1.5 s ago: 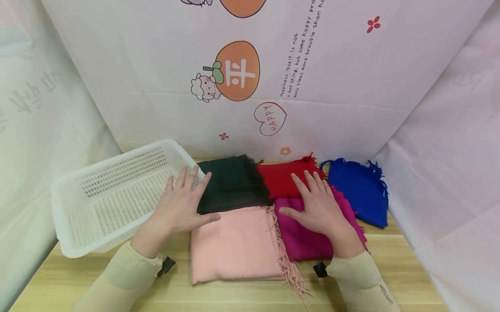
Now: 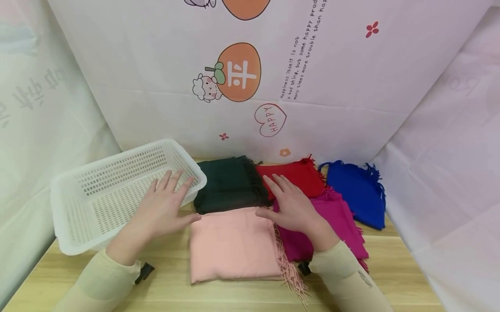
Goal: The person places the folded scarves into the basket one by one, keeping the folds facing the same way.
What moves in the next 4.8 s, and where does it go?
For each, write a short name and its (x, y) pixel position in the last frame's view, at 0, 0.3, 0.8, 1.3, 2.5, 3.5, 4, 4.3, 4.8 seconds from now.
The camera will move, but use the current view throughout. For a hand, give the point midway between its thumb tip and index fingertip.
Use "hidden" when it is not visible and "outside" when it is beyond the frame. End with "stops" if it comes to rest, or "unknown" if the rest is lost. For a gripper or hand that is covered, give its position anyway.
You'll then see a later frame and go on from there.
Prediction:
left hand: (201, 196) (196, 195) (188, 195) (182, 196) (172, 201) (165, 217) stops
right hand: (266, 194) (259, 191) (246, 188) (237, 185) (216, 174) (208, 172) (204, 174) stops

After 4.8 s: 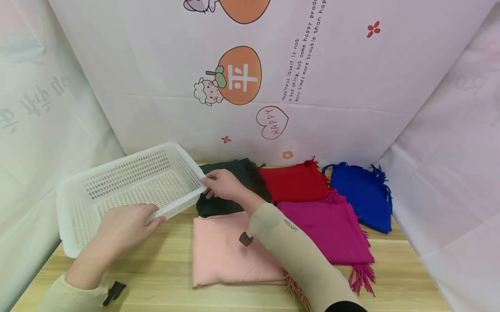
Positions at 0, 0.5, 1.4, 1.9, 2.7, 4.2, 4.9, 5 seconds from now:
white plastic basket: (130, 198) (129, 198) (130, 193) (131, 189) (132, 186) (134, 181) stops
left hand: (164, 221) (162, 223) (158, 222) (154, 220) (146, 218) (133, 210) (130, 207) (130, 207)
right hand: (206, 181) (207, 182) (206, 188) (205, 193) (200, 201) (190, 210) stops

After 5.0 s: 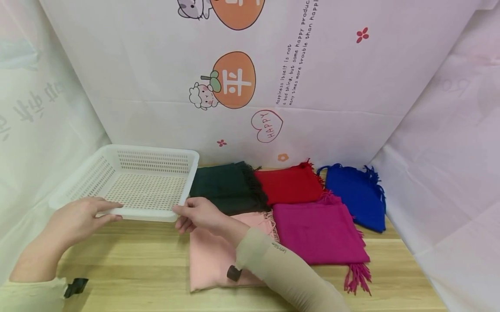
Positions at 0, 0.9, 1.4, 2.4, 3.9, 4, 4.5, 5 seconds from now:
white plastic basket: (130, 184) (129, 182) (129, 183) (126, 187) (124, 191) stops
left hand: (126, 212) (124, 210) (125, 210) (121, 217) (123, 221) (126, 219) (147, 207) (163, 206)
right hand: (183, 215) (181, 212) (181, 211) (180, 218) (179, 222) (179, 221) (192, 216) (206, 212)

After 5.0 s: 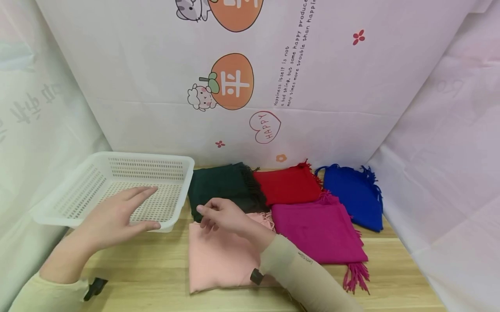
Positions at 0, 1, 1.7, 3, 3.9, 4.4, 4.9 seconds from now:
left hand: (162, 207) (186, 209) (202, 213) (221, 236) (216, 246) (211, 247) (205, 242)
right hand: (205, 213) (236, 209) (250, 215) (262, 221) stops

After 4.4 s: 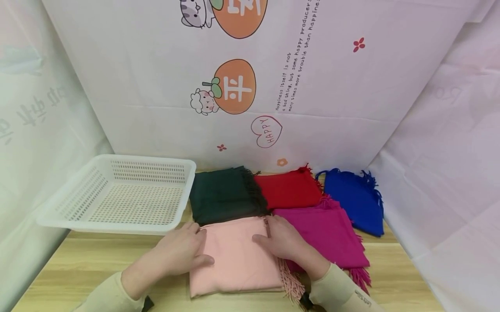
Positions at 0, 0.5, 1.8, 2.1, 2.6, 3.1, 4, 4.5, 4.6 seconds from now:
right hand: (264, 227) (265, 227) (259, 233) (258, 235) (257, 238) (256, 237) stops

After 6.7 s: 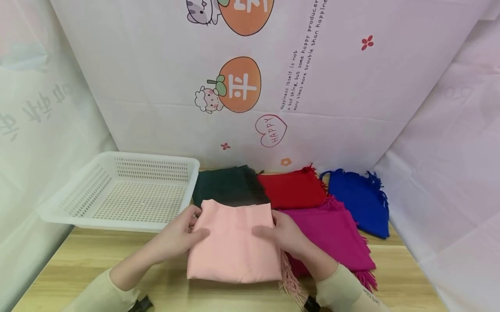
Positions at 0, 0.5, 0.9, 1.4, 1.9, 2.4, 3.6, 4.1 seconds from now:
folded light pink scarf: (234, 242) (230, 234) (225, 227) (217, 218) (209, 210) (202, 203) (186, 190) (179, 187)
left hand: (212, 224) (207, 215) (202, 208) (194, 200) (188, 191) (180, 183) (163, 171) (156, 168)
right hand: (259, 221) (253, 215) (249, 210) (242, 202) (236, 195) (229, 187) (212, 176) (205, 173)

